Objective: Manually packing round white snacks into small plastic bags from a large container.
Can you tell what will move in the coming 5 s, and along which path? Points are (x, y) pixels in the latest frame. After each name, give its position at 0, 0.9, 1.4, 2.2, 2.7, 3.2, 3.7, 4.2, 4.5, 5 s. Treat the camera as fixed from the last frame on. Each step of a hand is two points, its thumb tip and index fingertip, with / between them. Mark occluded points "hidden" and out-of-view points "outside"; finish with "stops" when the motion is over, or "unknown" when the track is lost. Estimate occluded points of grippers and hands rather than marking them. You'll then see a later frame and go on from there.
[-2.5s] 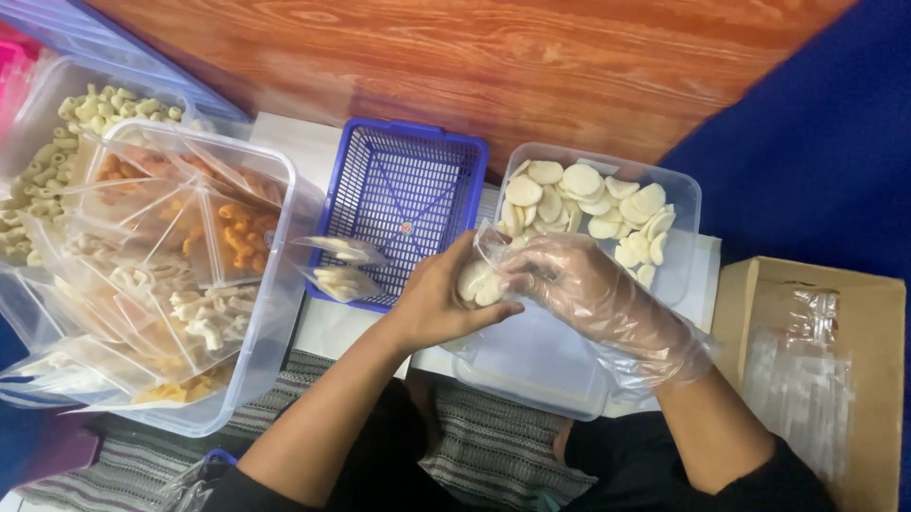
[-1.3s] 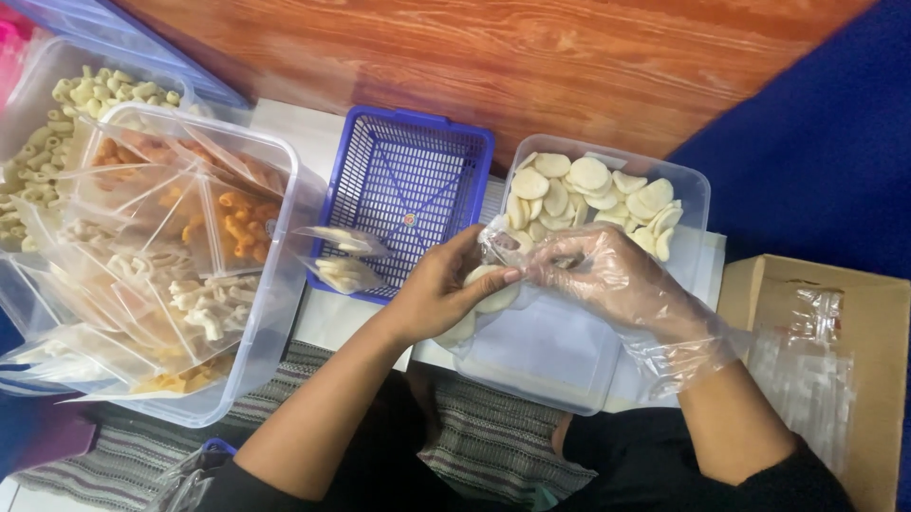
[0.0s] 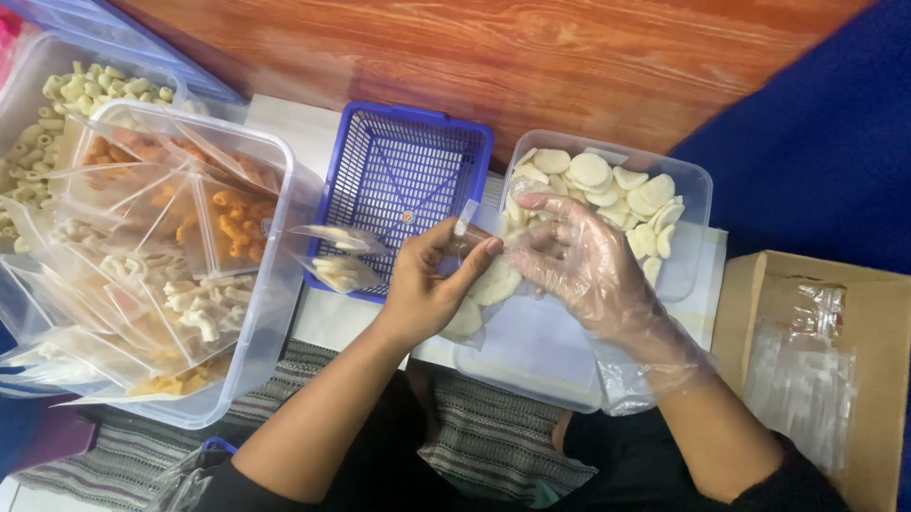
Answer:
clear zip bag of round white snacks: (480, 284) (471, 276) (481, 279) (484, 286) (445, 242) (423, 165) (392, 122) (387, 123) (389, 120) (379, 117)
left hand: (499, 244)/(499, 252) (459, 223)/(481, 240) (496, 236)/(493, 237) (472, 216)/(491, 230) (420, 182)/(444, 191) (524, 353)/(545, 346) (519, 353)/(531, 335) (538, 363)/(550, 343) (537, 355)/(547, 340) (502, 291)/(530, 269)
right hand: (511, 259)/(521, 202) (501, 242)/(512, 223) (507, 224)/(515, 244) (509, 223)/(499, 238) (443, 287)/(457, 262) (417, 189)/(428, 183) (390, 148)/(402, 124) (385, 153)/(407, 153) (384, 152)/(409, 147) (405, 214)/(416, 183)

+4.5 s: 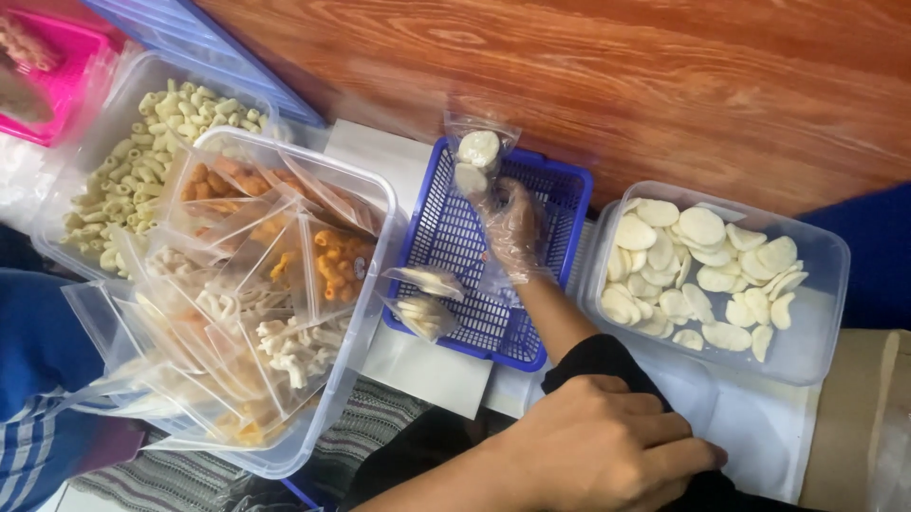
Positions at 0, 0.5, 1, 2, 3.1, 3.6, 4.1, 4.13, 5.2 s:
small clear zip bag: hidden hidden hidden outside outside outside (848, 453) (838, 448) (611, 407)
left hand: (695, 466)/(708, 449) (665, 392)/(711, 376) (731, 412)/(761, 417) (717, 424)/(732, 425) (727, 433)/(726, 435) (799, 453)/(829, 418) outside/(877, 362) outside/(867, 366) (685, 474)/(699, 354)
right hand: (470, 190)/(494, 185) (505, 266)/(517, 233) outside outside outside outside (828, 486)/(847, 463) (825, 485)/(833, 466) (637, 442)/(642, 425)

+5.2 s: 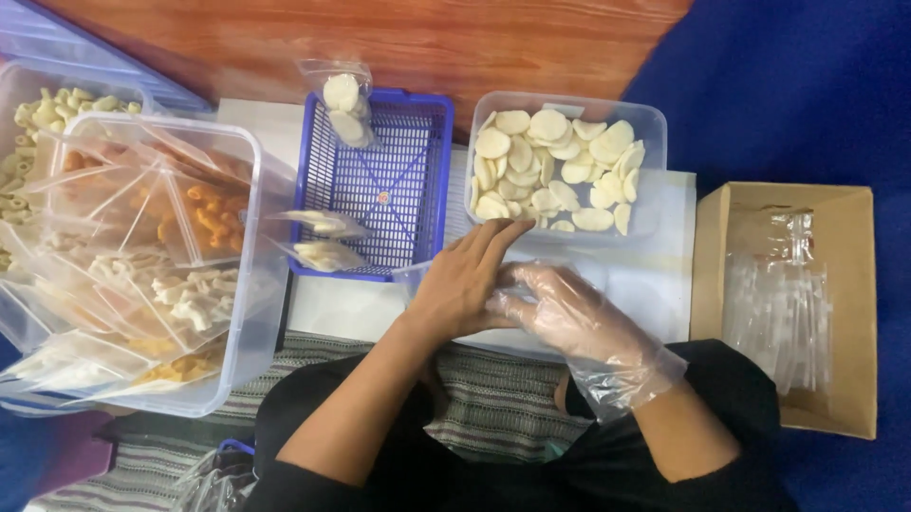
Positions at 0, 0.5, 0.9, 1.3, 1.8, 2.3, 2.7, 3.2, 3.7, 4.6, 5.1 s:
small clear zip bag: (463, 284) (460, 252) (490, 268) (550, 278) (526, 286) (490, 264) (471, 263) (465, 267) (471, 261) (476, 254) (483, 223)
left hand: (536, 328)/(526, 223) (508, 280)/(472, 206) (534, 316)/(508, 227) (537, 317)/(548, 241) (520, 332)/(519, 250) (528, 312)/(500, 215) (495, 295)/(456, 224) (492, 300)/(449, 240) (497, 294)/(456, 231) (501, 284)/(463, 222) (521, 237)/(476, 179)
right hand: (480, 303)/(493, 295) (479, 251)/(484, 245) (518, 314)/(490, 280) (608, 272)/(598, 245) (567, 283)/(591, 247) (506, 258)/(520, 244) (519, 215)/(515, 240) (548, 212)/(542, 189) (550, 188)/(542, 181) (548, 189)/(560, 165) (549, 190)/(553, 146)

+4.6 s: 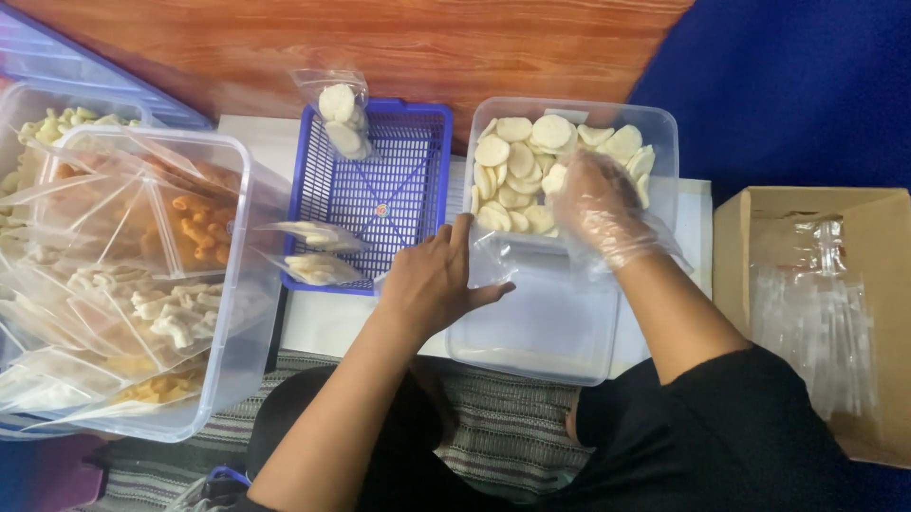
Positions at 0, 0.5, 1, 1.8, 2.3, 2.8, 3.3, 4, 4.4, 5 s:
small clear zip bag: (477, 260) (482, 224) (490, 224) (459, 241) (460, 258) (453, 265) (456, 264) (472, 252) (479, 256) (463, 256)
handful of round white snacks: (558, 179) (548, 174) (524, 212) hidden hidden hidden hidden hidden hidden hidden
handful of round white snacks: hidden hidden hidden hidden hidden hidden hidden (507, 218) (479, 270) hidden
left hand: (504, 292)/(462, 226) (524, 239)/(473, 177) (533, 254)/(482, 167) (501, 254)/(445, 211) (492, 274)/(453, 237) (483, 293)/(438, 232) (487, 291)/(442, 232) (509, 277)/(458, 207) (521, 277)/(463, 209) (497, 273)/(447, 220)
right hand: (554, 192)/(566, 166) (552, 183)/(554, 134) (518, 208)/(521, 182) (550, 189)/(529, 157) (564, 198)/(561, 186) (538, 213)/(557, 216) (529, 208)/(533, 217) (518, 206)/(505, 187) (502, 235)/(490, 203) (542, 207)/(546, 170)

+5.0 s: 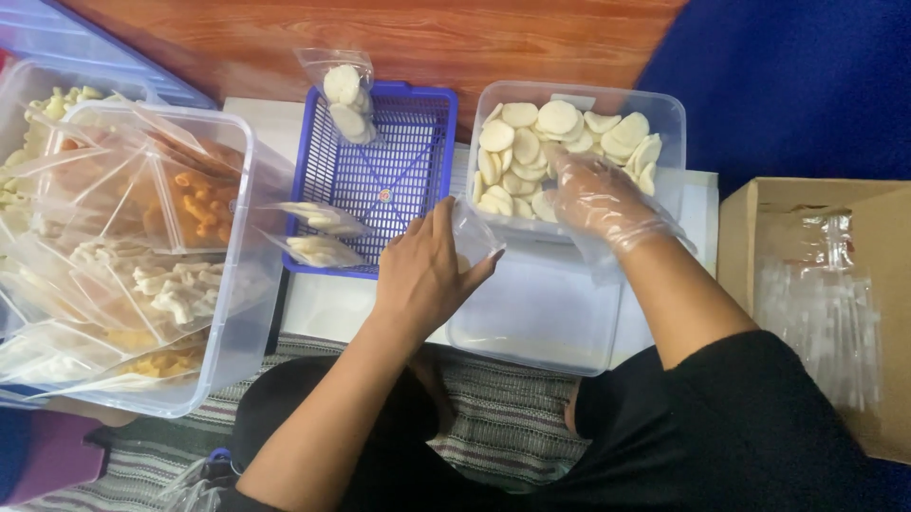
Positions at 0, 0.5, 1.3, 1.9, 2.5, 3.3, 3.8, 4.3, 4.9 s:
small clear zip bag: (464, 242) (458, 246) (459, 233) (461, 248) (459, 238) (470, 240) (478, 241) (479, 236) (442, 255)
handful of round white snacks: hidden (498, 139) (478, 191) (484, 215) hidden hidden hidden hidden hidden
handful of round white snacks: hidden hidden hidden hidden hidden (564, 129) (557, 174) (520, 195) hidden
left hand: (498, 259)/(449, 205) (487, 269)/(439, 210) (503, 244)/(436, 177) (519, 272)/(470, 196) (498, 255)/(442, 189) (517, 267)/(455, 197) (519, 262)/(463, 195) (522, 259)/(464, 190) (518, 276)/(465, 203)
right hand: (545, 196)/(550, 159) (495, 152)/(498, 124) (490, 182)/(488, 161) (465, 251)/(457, 231) (533, 169)/(527, 153) (575, 136)/(554, 103) (572, 166)/(551, 153) (530, 194)/(529, 162) (479, 254)/(468, 230)

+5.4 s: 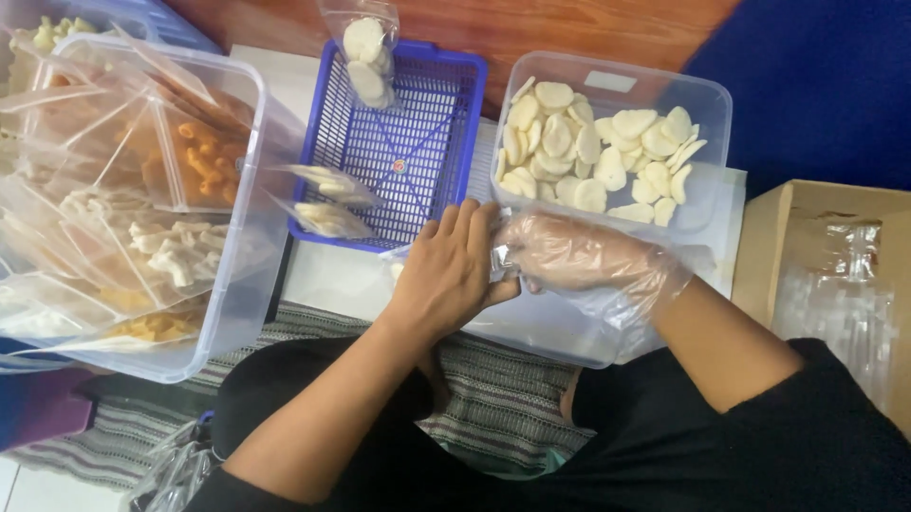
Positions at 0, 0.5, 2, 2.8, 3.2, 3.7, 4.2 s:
small clear zip bag: (467, 259) (478, 248) (492, 221) (491, 226) (488, 220) (495, 234) (509, 227)
handful of round white snacks: hidden hidden (592, 177) (530, 217) hidden hidden hidden
left hand: (533, 283)/(492, 209) (555, 285)/(507, 194) (545, 249)/(487, 175) (547, 247)/(496, 171) (556, 252)/(502, 173) (555, 266)/(510, 190) (565, 249)/(516, 181)
right hand: (530, 251)/(508, 247) (521, 250)/(531, 286) (608, 168)/(607, 156) (510, 194)/(503, 170) (524, 221)/(514, 177) (533, 227)/(534, 210) (662, 186)/(668, 156)

